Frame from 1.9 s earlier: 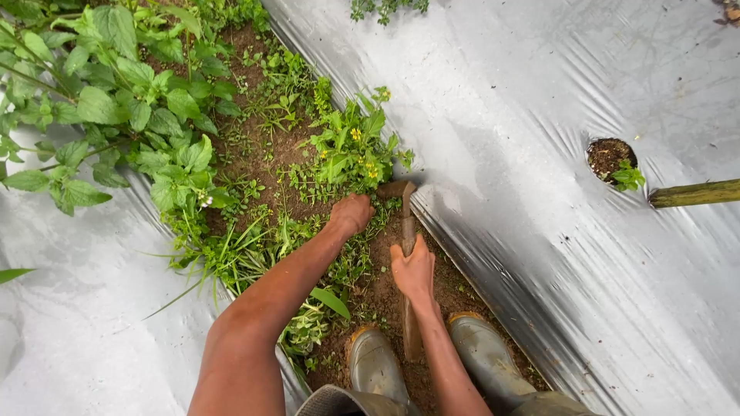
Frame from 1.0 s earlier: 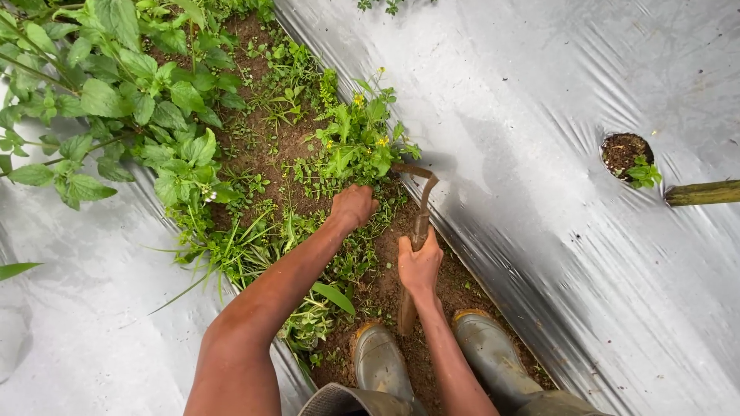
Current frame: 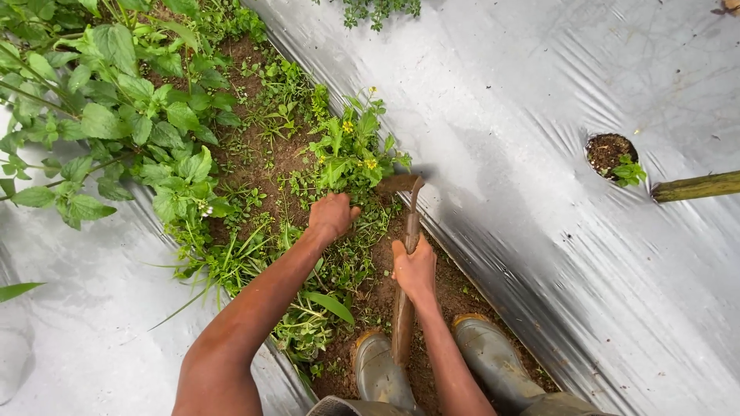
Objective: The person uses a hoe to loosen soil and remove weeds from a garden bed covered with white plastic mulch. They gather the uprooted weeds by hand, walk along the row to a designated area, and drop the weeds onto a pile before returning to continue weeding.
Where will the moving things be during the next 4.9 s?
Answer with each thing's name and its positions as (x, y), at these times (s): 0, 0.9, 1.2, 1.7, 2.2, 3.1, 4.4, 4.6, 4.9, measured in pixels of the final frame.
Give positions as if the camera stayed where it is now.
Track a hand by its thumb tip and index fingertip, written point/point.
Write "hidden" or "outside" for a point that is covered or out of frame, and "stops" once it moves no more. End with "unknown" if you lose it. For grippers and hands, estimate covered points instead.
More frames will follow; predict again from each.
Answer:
wooden-handled hand hoe: (410, 248) (408, 258) (402, 258) (410, 255) (382, 273) (379, 272) (419, 255) (415, 254) (413, 252)
left hand: (357, 213)/(346, 211) (360, 217)/(364, 208) (358, 221)/(356, 215) (361, 219)/(358, 207) (360, 224)/(356, 209) (349, 228)/(343, 212) (383, 206)/(380, 205) (371, 210)/(375, 211) (371, 218)/(372, 215)
right hand: (397, 246)/(396, 248) (399, 259)/(398, 257) (391, 256)/(389, 257) (398, 250)/(396, 253) (369, 267)/(368, 270) (369, 264)/(370, 264) (409, 256)/(407, 259) (406, 256)/(402, 256) (403, 254)/(405, 248)

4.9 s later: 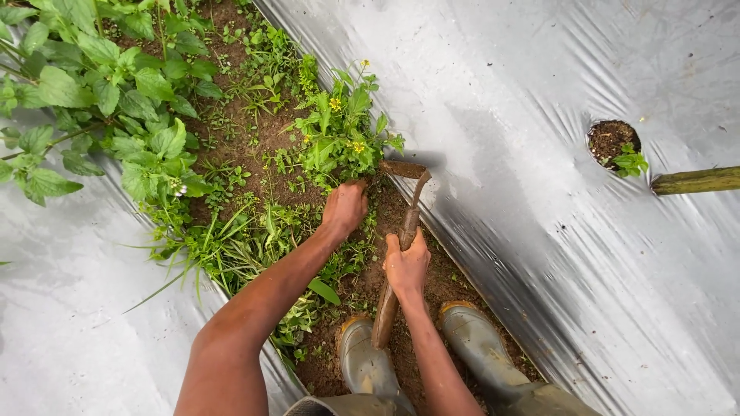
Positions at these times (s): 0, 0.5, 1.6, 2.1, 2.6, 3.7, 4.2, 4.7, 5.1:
wooden-handled hand hoe: (405, 238) (388, 255) (373, 257) (361, 262) (358, 267) (366, 265) (367, 265) (378, 257) (371, 261)
left hand: (362, 201)/(363, 198) (364, 208)/(355, 195) (332, 222)/(335, 217) (334, 219)/(337, 210) (326, 221)/(330, 219) (329, 221)/(332, 218) (330, 221)/(333, 218) (305, 224)/(310, 221) (325, 218)/(336, 203)
right hand: (394, 240)/(396, 234) (378, 252)/(376, 255) (363, 243)/(367, 247) (351, 252)/(354, 253) (347, 261)/(349, 264) (355, 258)/(358, 260) (358, 254)/(360, 255) (367, 245)/(368, 247) (362, 247)/(362, 248)

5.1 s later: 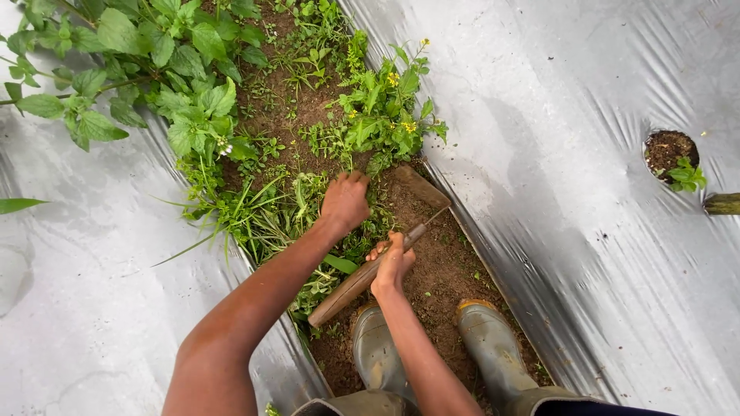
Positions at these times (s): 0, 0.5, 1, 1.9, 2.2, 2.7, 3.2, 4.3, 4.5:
wooden-handled hand hoe: (397, 246) (401, 241) (406, 242) (421, 235) (416, 242) (417, 243) (428, 234) (424, 205) (414, 208)
bunch of uprooted green weeds: (314, 239) (314, 239) (314, 239) (320, 233) (305, 231) (308, 225) (302, 206) (290, 201) (290, 201)
leafy weed with yellow flowers: (390, 110) (390, 110) (390, 110) (390, 110) (390, 110) (390, 110) (390, 110) (371, 110) (370, 117)
left hand: (355, 198)/(367, 185) (360, 211)/(360, 206) (377, 203)/(370, 194) (352, 223)/(348, 215) (309, 226)/(307, 217) (343, 291)/(361, 252) (325, 257)/(324, 238) (368, 162)/(366, 159) (373, 165)/(371, 163)
right hand: (389, 231)/(389, 233) (392, 226)/(395, 233) (395, 233)/(393, 237) (408, 225)/(408, 228) (406, 230)/(405, 232) (406, 230)/(407, 233) (414, 224)/(415, 227) (411, 203)/(438, 194) (400, 205)/(422, 193)

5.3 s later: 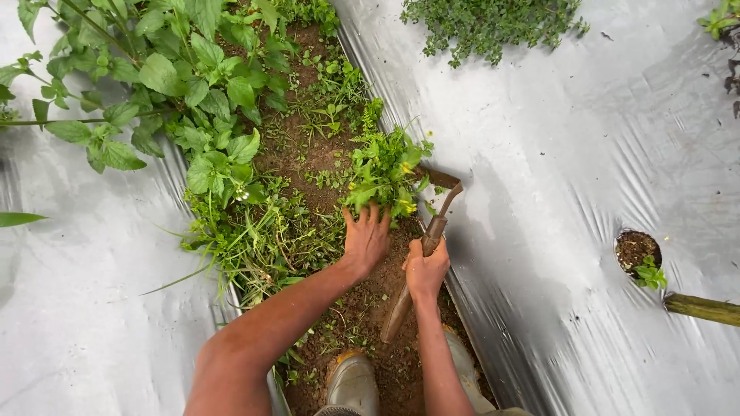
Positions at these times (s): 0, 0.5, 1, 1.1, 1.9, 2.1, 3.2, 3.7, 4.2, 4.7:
wooden-handled hand hoe: (427, 246) (433, 244) (431, 245) (431, 245) (408, 247) (408, 250) (401, 252) (406, 253) (413, 254) (404, 257)
left hand: (388, 233)/(387, 207) (411, 232)/(398, 243) (384, 221)/(373, 210) (379, 223)/(373, 216) (399, 199)/(394, 210) (416, 190)/(412, 195) (372, 214)/(374, 209) stops
right hand: (417, 245)/(414, 247) (420, 243)/(417, 247) (419, 244)/(416, 248) (419, 245)/(416, 248) (399, 252)/(401, 242) (399, 255)/(404, 243) (388, 253)/(388, 256) (395, 253)/(394, 254) (399, 255)/(399, 258) (391, 258)/(392, 261)

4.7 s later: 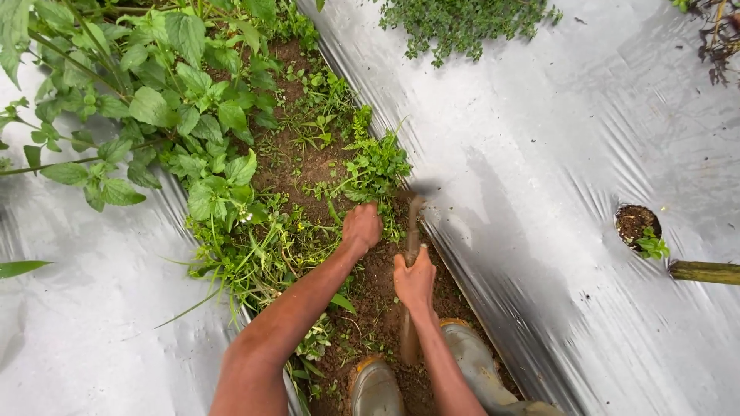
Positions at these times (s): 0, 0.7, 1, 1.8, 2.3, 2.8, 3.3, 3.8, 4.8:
wooden-handled hand hoe: (412, 259) (422, 256) (413, 261) (420, 252) (417, 258) (413, 256) (431, 249) (430, 250) (403, 267)
left hand: (375, 221)/(373, 214) (377, 229)/(371, 222) (374, 223)/(365, 218) (371, 233)/(370, 226) (367, 235)/(367, 224) (362, 239)/(362, 230) (391, 231)/(371, 199) (375, 226)/(373, 218) (377, 226)/(367, 220)
right hand: (399, 261)/(400, 264) (411, 258)/(408, 262) (401, 260)/(398, 262) (404, 251)/(405, 256) (405, 253)/(403, 261) (400, 254)/(400, 259) (419, 245)/(415, 256) (417, 246)/(415, 254) (391, 261)/(390, 267)

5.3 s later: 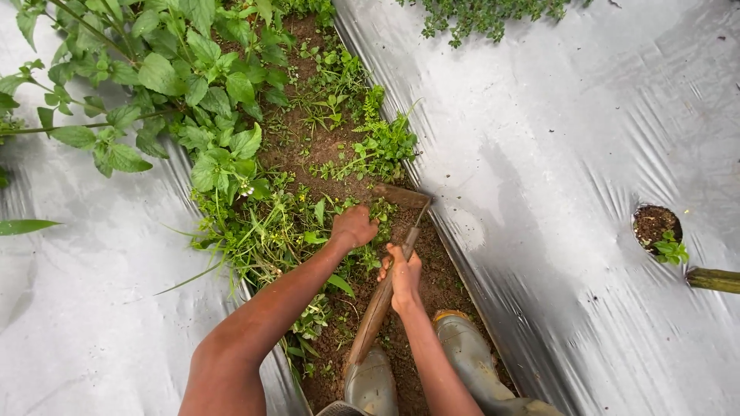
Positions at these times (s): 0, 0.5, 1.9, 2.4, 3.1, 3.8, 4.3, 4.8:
wooden-handled hand hoe: (401, 257) (421, 255) (370, 251) (372, 288) (372, 294) (390, 254) (372, 246) (384, 254)
bunch of uprooted green weeds: (298, 245) (305, 242) (309, 276) (320, 277) (324, 254) (327, 269) (321, 248) (328, 227)
left hand: (377, 221)/(367, 216) (388, 249)/(410, 218) (327, 252)/(319, 243) (341, 295)/(287, 273) (347, 254)/(300, 239) (344, 343)/(303, 362) (291, 250)/(303, 264) (318, 217)/(293, 248)
right hand: (388, 245)/(389, 252) (409, 244)/(412, 250) (359, 228)/(362, 237) (370, 263)/(367, 269) (372, 268)/(368, 269) (388, 234)/(385, 234) (353, 233)/(357, 243) (371, 247)/(371, 252)

